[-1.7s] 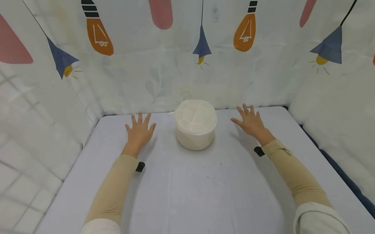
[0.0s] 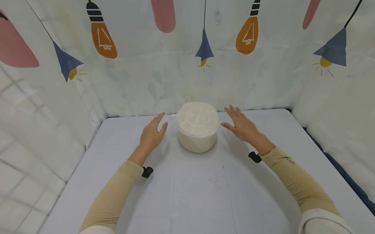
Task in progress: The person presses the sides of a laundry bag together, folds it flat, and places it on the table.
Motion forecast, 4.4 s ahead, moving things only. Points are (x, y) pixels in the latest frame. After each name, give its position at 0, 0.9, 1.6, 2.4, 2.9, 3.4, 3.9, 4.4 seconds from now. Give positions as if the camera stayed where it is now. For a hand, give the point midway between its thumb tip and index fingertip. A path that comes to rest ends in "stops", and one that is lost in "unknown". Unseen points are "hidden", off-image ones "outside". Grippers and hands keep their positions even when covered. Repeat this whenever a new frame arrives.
left hand: (159, 118) (164, 116) (167, 117) (172, 120) (172, 120) stops
right hand: (219, 117) (215, 115) (214, 116) (210, 118) (209, 117) (208, 117) (208, 118) (207, 120)

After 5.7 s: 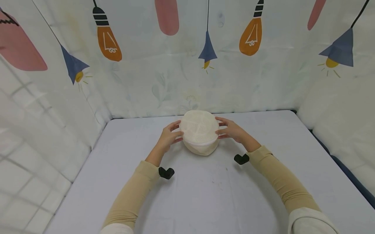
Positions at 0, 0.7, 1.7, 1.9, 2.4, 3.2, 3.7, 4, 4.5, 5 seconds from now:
left hand: (176, 127) (177, 129) (177, 131) (177, 131) (177, 132) (177, 133) stops

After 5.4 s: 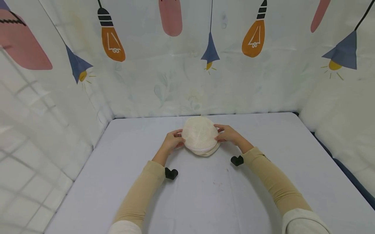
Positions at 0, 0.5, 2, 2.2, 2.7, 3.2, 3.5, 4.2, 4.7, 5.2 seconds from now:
left hand: (179, 136) (178, 135) (185, 132) (186, 133) (190, 136) (191, 138) unknown
right hand: (210, 132) (209, 132) (203, 133) (202, 133) (199, 135) (199, 137) stops

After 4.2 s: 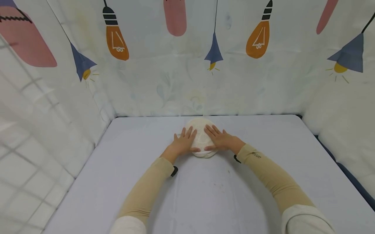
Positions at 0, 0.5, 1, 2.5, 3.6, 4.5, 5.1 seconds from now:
right hand: (199, 139) (199, 139) (199, 140) (201, 139) (202, 141) (202, 139) (207, 137)

